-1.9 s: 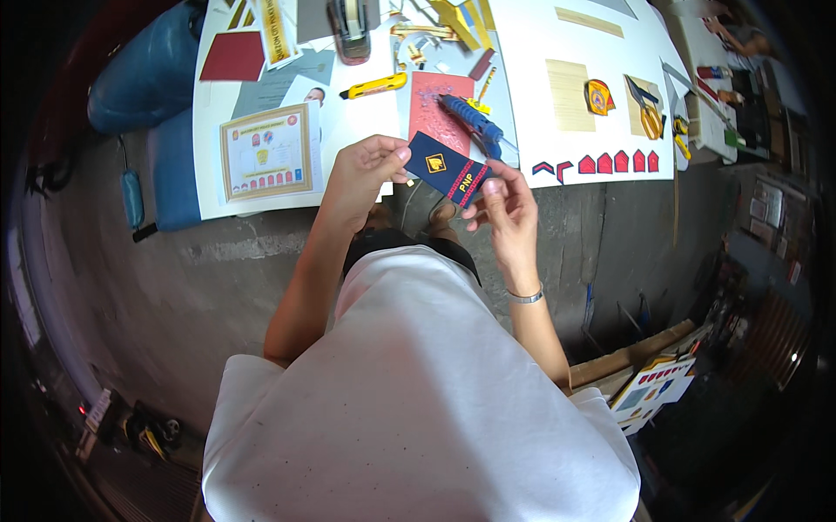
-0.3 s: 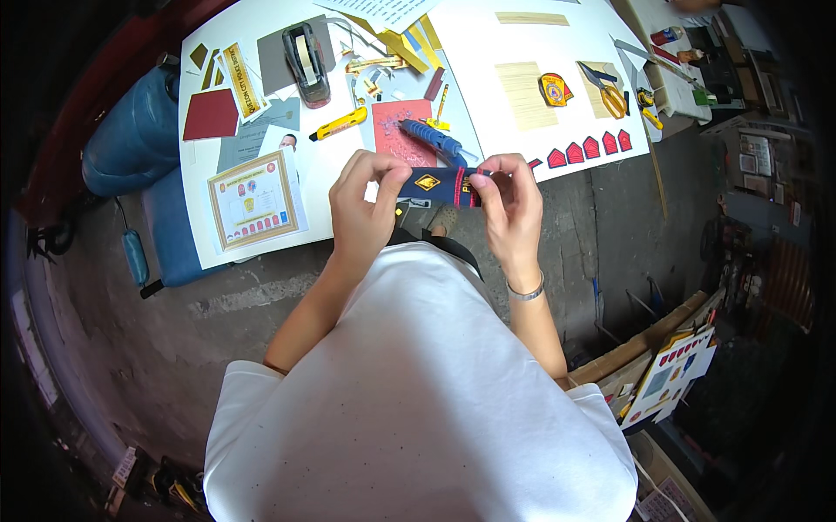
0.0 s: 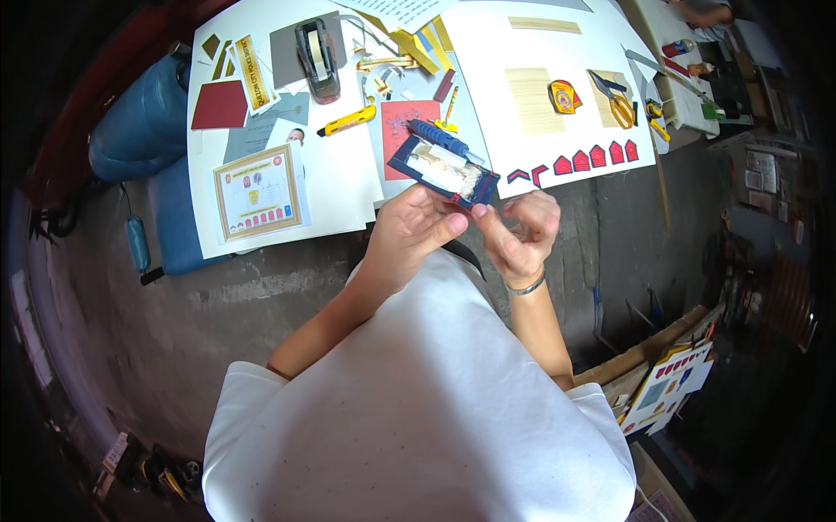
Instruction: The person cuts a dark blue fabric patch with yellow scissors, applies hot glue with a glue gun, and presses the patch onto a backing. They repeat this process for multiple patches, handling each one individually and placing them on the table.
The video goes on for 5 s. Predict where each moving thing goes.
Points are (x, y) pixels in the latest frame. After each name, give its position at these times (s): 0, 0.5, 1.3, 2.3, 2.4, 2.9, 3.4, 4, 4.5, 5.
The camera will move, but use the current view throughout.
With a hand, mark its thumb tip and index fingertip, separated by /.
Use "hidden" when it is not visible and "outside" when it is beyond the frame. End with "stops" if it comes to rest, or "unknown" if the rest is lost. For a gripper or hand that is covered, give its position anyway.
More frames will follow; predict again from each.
dark blue PNP fabric patch: (443, 170) (407, 150) (400, 122) (388, 130) (385, 131) (336, 157) (319, 169) (343, 160) (351, 180) (347, 169)
left hand: (454, 208)/(459, 196) (421, 191)/(431, 177) (408, 192)/(403, 171) (392, 190)/(392, 183) (391, 188)/(391, 182) (361, 186)/(363, 185) (346, 185)/(351, 183) (367, 189)/(372, 187) (373, 224)/(369, 210) (355, 222)/(341, 207)
right hand: (473, 210)/(473, 214) (472, 184)/(491, 151) (417, 177)/(433, 140) (400, 175)/(401, 161) (396, 174)/(398, 162) (373, 189)/(375, 183) (358, 185)/(362, 183) (378, 173)/(383, 174) (376, 213)/(372, 175) (354, 209)/(362, 178)

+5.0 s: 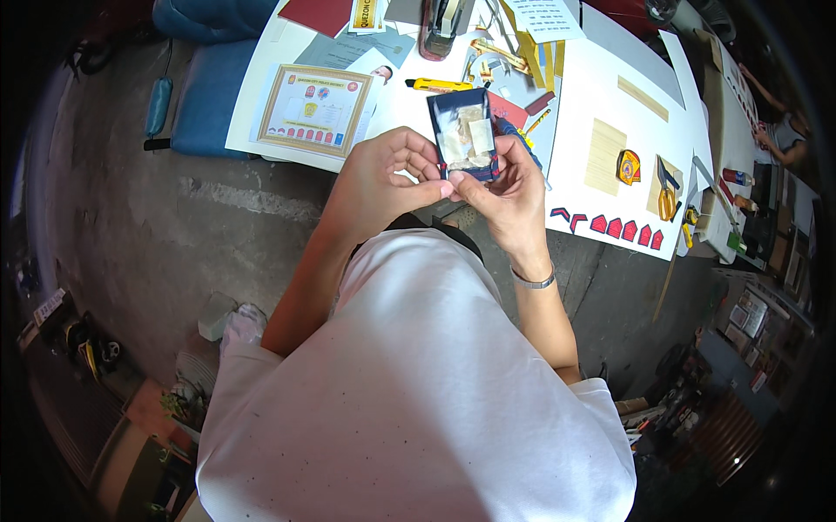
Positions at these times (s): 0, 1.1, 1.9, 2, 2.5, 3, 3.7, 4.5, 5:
dark blue PNP fabric patch: (464, 134) (449, 129) (343, 112) (323, 110) (304, 110) (314, 94) (328, 91) stops
small piece of masking tape: hidden hidden hidden hidden hidden (433, 67) (337, 127) (334, 119) (341, 113)
left hand: (445, 188)/(437, 166) (439, 169)/(436, 166) (350, 142)/(349, 142) (333, 137)/(332, 138) (311, 134)/(310, 134) (321, 121)/(320, 122) (332, 134)/(334, 130) (328, 131)/(332, 129) (331, 117)/(335, 120)
right hand: (453, 176)/(471, 151) (453, 174)/(465, 147) (403, 114)/(414, 92) (446, 66)/(451, 64) (462, 36)/(462, 37) (431, 68)/(435, 70) (339, 123)/(347, 123) (336, 120)/(345, 115) (359, 108)/(375, 97)

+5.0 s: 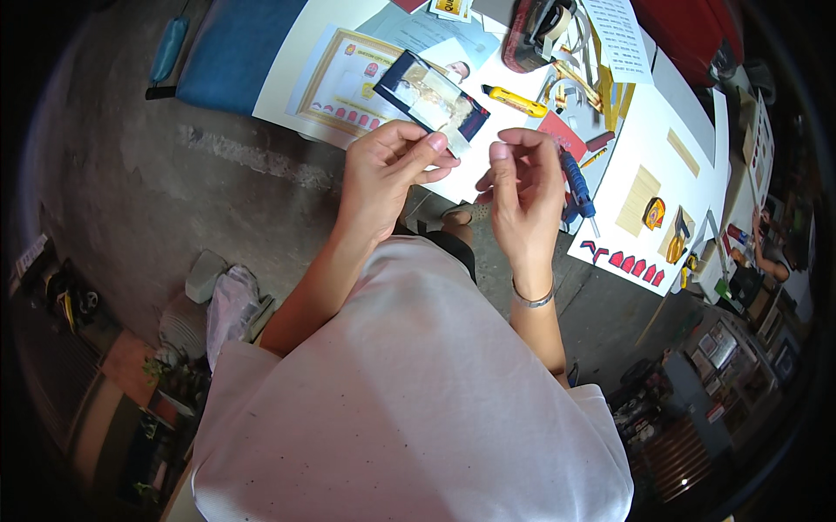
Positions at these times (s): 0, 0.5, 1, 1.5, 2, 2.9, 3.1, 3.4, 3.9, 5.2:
dark blue PNP fabric patch: (432, 100) (445, 103) (447, 105) (454, 110) (468, 118) (446, 110) (446, 118) (465, 116) (465, 116) (463, 151)
left hand: (440, 139)/(440, 142) (453, 143)/(451, 145) (463, 140)/(460, 141) (466, 140)/(464, 142) (475, 148)/(473, 156) (444, 125)/(443, 124) (444, 128)/(440, 127) (440, 137)/(428, 134) (444, 148)/(441, 150) (422, 151)/(443, 138)
right hand: (484, 146)/(501, 136) (465, 153)/(465, 157) (467, 152)/(467, 161) (474, 151)/(472, 165) (509, 152)/(483, 173) (517, 160)/(482, 176) (481, 159)/(473, 161) (487, 153)/(480, 160) (508, 151)/(493, 152) (501, 148)/(491, 143)

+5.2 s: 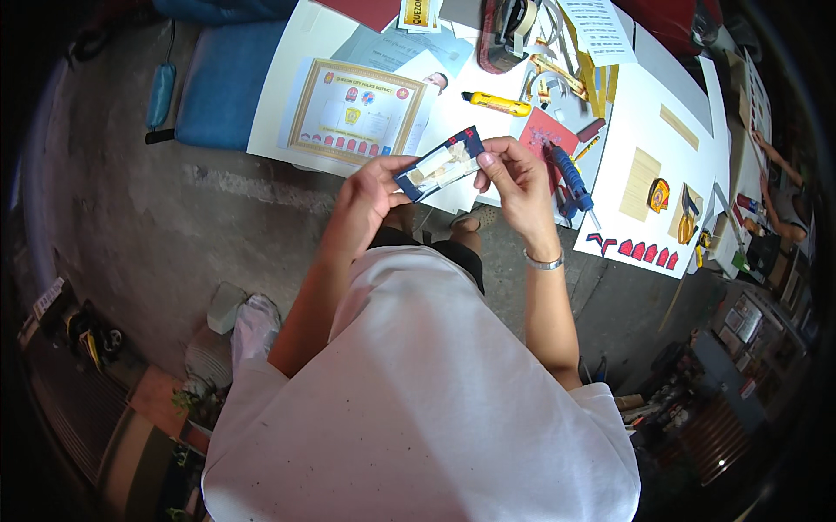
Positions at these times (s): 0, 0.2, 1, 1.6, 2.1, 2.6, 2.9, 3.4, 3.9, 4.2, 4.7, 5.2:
dark blue PNP fabric patch: (440, 164) (434, 187) (446, 192) (390, 162) (416, 141) (513, 161) (555, 178) (576, 182) (574, 184) (588, 194) (589, 186) (591, 197)
small piece of masking tape: hidden hidden hidden hidden (523, 86) (503, 195) (543, 212) (551, 209) hidden hidden hidden hidden
left hand: (398, 172)/(419, 155) (421, 163)/(428, 165) (444, 178)/(443, 158) (361, 165)/(361, 161) (375, 151)/(375, 146) (483, 188)/(483, 164) (522, 211)/(524, 180) (538, 213)/(540, 188) (528, 199)/(519, 172) (550, 208)/(546, 195) (549, 205)/(542, 202) (554, 203)/(539, 210)
right hand: (478, 156)/(469, 152) (465, 168)/(460, 164) (458, 170)/(455, 163) (523, 46)/(520, 46) (524, 88)/(524, 85) (512, 191)/(520, 189) (550, 212)/(559, 210) (561, 218)/(575, 213) (603, 211)/(626, 178) (591, 214)/(623, 183) (563, 210)/(561, 200) (568, 212)/(561, 201)

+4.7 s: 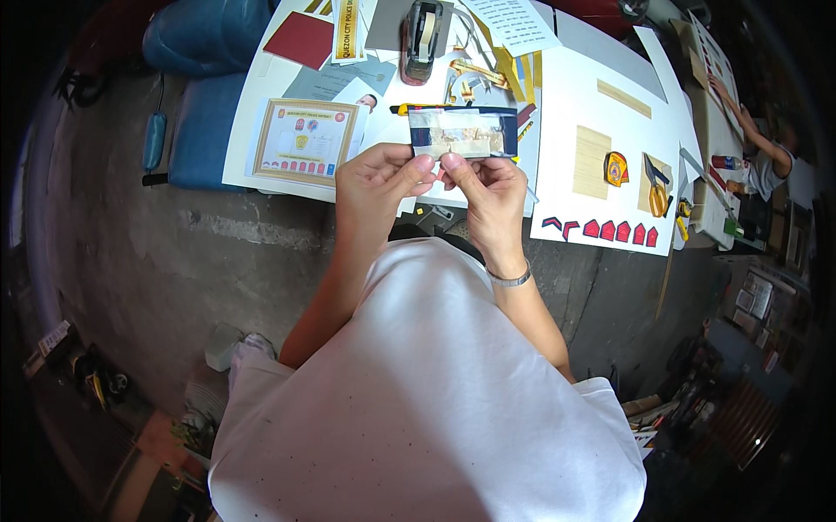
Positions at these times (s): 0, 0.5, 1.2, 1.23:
dark blue PNP fabric patch: (464, 133) (464, 140) (486, 143) (486, 144)
left hand: (425, 157)/(423, 159) (425, 153)/(420, 166) (449, 163)/(440, 167) (448, 162)/(440, 166)
right hand: (443, 160)/(443, 154) (441, 157)/(439, 153) (468, 159)/(463, 156) (471, 159)/(465, 156)

